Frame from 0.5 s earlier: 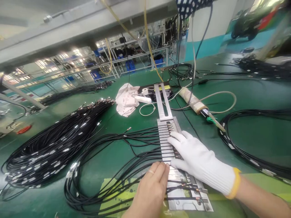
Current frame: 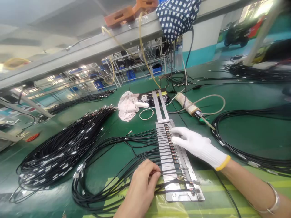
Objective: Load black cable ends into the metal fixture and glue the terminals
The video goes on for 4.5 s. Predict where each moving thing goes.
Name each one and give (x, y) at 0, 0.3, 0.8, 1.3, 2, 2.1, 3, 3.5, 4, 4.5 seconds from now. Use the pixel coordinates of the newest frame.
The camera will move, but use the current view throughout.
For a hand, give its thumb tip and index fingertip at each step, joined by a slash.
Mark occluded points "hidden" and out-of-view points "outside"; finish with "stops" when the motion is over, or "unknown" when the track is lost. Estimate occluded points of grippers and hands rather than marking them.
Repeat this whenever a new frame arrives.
black cable with metal terminal: (165, 171) (165, 164) (164, 163) (164, 164) (165, 164) (165, 165) hidden hidden hidden hidden
left hand: (155, 171)/(160, 178) (154, 166)/(160, 171) (153, 167)/(158, 166) (155, 166)/(160, 168) (156, 167)/(165, 168) (156, 168)/(166, 167) (157, 178)/(163, 180) (168, 175)/(175, 166) (169, 174)/(175, 165) (171, 172)/(175, 165)
right hand: (173, 136)/(170, 131) (174, 136)/(170, 131) (174, 137)/(170, 131) (175, 145)/(170, 135) (176, 160)/(168, 144) (176, 160)/(167, 143) (176, 134)/(171, 132) (174, 136)/(171, 132) stops

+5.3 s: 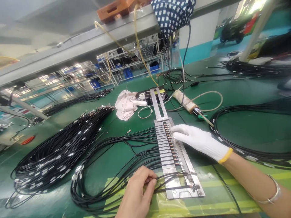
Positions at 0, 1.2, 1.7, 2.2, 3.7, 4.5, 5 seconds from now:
black cable with metal terminal: (165, 176) (163, 169) (163, 170) (164, 169) hidden hidden hidden
black cable with metal terminal: (170, 189) (170, 189) (170, 189) (170, 189) (169, 190) (166, 175) (166, 173)
left hand: (153, 177)/(157, 183) (144, 174)/(149, 179) (147, 173)/(152, 181) (153, 171)/(159, 172) (157, 190)/(163, 189) (153, 176)/(157, 179) (152, 176)/(159, 176)
right hand: (174, 134)/(170, 131) (174, 135)/(170, 131) (174, 136)/(170, 133) (175, 150)/(169, 137) (173, 144)/(169, 136) stops

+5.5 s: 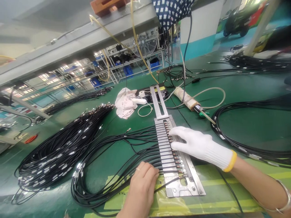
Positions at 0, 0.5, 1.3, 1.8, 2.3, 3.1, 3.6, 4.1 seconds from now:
black cable with metal terminal: (168, 183) (168, 183) (168, 183) (168, 186) (167, 180) (167, 177) stops
left hand: (153, 172)/(159, 176) (155, 174)/(165, 171) (163, 179)/(169, 174) (157, 189)/(162, 191) (154, 182)/(160, 185) (154, 175)/(160, 179) (156, 175)/(161, 180) (158, 176)/(166, 181)
right hand: (174, 142)/(170, 135) (177, 157)/(168, 142) (178, 164)/(168, 150) (172, 144)/(168, 136) (173, 143)/(169, 136) (173, 143)/(169, 136) (183, 156)/(175, 150) (198, 169)/(190, 175)

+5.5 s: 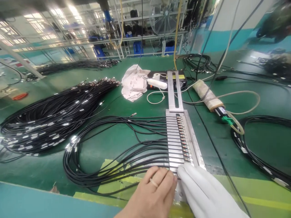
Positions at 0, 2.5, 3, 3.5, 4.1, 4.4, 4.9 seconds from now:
wrapped glue dispenser with green tip: (209, 99) (209, 99) (209, 99) (209, 99) (205, 94) (206, 95) (209, 95)
left hand: (171, 188)/(178, 181) (188, 93)/(187, 99) (191, 101)/(188, 101) (188, 99)/(184, 101) (185, 103)/(190, 99) (194, 104)/(212, 94) (200, 103)/(215, 93)

